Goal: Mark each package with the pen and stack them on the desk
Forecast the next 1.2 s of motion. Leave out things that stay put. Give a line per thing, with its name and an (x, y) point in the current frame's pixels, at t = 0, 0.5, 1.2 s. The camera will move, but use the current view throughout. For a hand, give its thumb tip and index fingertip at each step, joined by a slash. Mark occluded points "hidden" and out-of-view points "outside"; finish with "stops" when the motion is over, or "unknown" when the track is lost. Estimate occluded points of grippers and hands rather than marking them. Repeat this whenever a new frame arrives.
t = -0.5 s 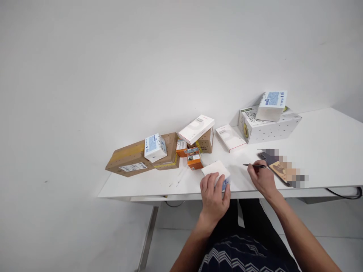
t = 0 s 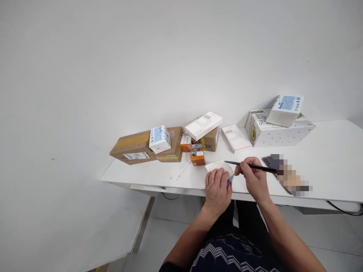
black pen: (252, 166) (240, 163) (237, 164)
right hand: (241, 161)/(243, 165) (225, 161)/(226, 165) (223, 163)/(224, 166)

